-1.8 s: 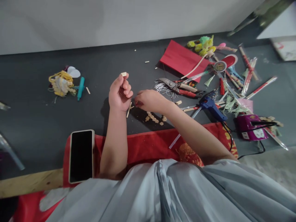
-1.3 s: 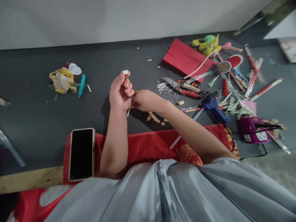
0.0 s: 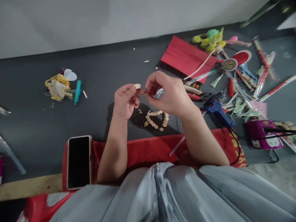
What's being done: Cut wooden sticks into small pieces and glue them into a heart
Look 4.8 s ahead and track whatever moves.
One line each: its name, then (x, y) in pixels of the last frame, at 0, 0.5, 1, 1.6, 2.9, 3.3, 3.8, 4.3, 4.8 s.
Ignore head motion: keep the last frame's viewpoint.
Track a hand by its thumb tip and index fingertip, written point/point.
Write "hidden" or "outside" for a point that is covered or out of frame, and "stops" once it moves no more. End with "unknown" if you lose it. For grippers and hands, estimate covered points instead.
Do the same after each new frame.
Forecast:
small glued bundle of wooden stick pieces: (137, 86) (140, 87) (145, 91) (145, 92) (146, 88) stops
left hand: (137, 86)/(138, 88) (141, 86)/(140, 89) (147, 89)/(143, 94) (148, 91)/(141, 95) (147, 91)/(145, 86) (148, 91)/(145, 88) stops
right hand: (152, 96)/(147, 91) (150, 93)/(150, 87) (150, 93)/(152, 88) (149, 94)/(151, 88) (146, 90)/(147, 92) stops

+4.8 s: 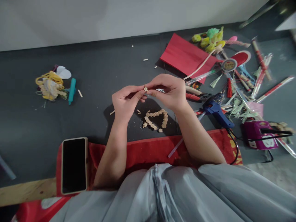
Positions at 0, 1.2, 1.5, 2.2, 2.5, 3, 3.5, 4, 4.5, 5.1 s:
left hand: (148, 91)/(145, 88) (148, 91)/(146, 90) (147, 92)/(146, 91) (149, 90)/(146, 90) (149, 90)/(144, 93) (149, 89)/(146, 92) (150, 92)/(144, 96) (147, 88)/(144, 91) (150, 90)/(145, 96) (149, 91)/(146, 96)
right hand: (146, 90)/(144, 89) (147, 91)/(145, 89) (146, 91)/(145, 91) (149, 90)/(148, 90) (150, 91)/(147, 92) (152, 90)/(148, 90) (150, 94)/(147, 94) (150, 92)/(149, 92) (146, 95)/(145, 93) (145, 98)/(146, 94)

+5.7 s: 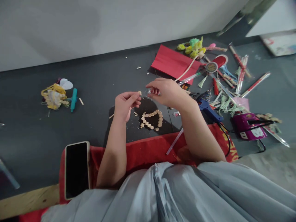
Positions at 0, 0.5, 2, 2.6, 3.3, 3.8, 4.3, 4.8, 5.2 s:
blue hot glue gun: (207, 107) hidden hidden (174, 85) (168, 94) stops
right hand: (149, 94)/(145, 90) (184, 97)/(182, 96) unknown

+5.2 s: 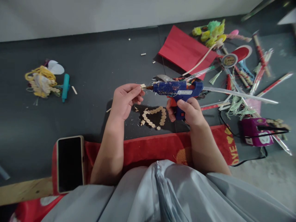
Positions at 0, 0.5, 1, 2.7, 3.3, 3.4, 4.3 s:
small glued bundle of wooden stick pieces: (143, 86) (143, 87) (143, 87) (141, 86) (134, 82) (133, 81) (129, 80)
blue hot glue gun: (179, 91) (179, 91) (180, 90) hidden (213, 107) (213, 108) (212, 111)
left hand: (144, 86)/(142, 89) (144, 86)/(142, 89) (143, 86)/(141, 89) (143, 85)/(140, 88) (135, 79)/(134, 84) (134, 78)/(133, 83) (129, 78)/(129, 82)

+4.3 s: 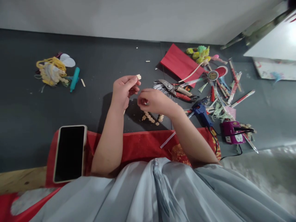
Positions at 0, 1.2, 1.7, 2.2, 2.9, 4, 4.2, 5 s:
small glued bundle of wooden stick pieces: (139, 77) (145, 81) (146, 81) (149, 84) (150, 85) (151, 83) (151, 84) (151, 88)
short cut wooden stick piece: hidden (151, 88) (153, 82) (150, 84) (151, 85) hidden hidden hidden
left hand: (139, 76)/(138, 79) (147, 76)/(145, 82) (147, 78)/(145, 83) (151, 80)/(147, 88) (152, 82)/(148, 87) (154, 82)/(150, 85) (154, 82)/(149, 86) (154, 85)/(148, 91)
right hand: (141, 104)/(140, 107) (153, 91)/(149, 85) (155, 84)/(153, 84) (149, 85)/(148, 84) (149, 85)/(150, 86) (152, 84)/(153, 85) (151, 85)/(152, 85) (150, 88)/(152, 90)

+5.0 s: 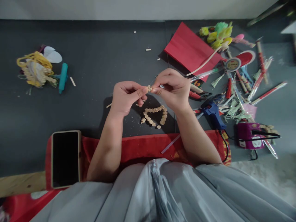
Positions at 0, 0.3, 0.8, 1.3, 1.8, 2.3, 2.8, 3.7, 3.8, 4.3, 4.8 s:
left hand: (152, 85)/(146, 92) (152, 87)/(146, 92) (154, 88)/(150, 81) (154, 90)/(152, 86) (151, 86)/(149, 78) (152, 86)/(148, 79) (152, 87)/(147, 80) (153, 85)/(147, 82) (153, 86)/(148, 82) (153, 84)/(149, 82) (150, 80)/(148, 84)
right hand: (148, 89)/(150, 90) (148, 89)/(150, 90) (152, 86)/(151, 87) (152, 87)/(152, 88) (150, 87)/(149, 83) (150, 88)/(150, 84) (149, 89)/(148, 83) (149, 86)/(147, 82) (149, 86)/(147, 82) stops

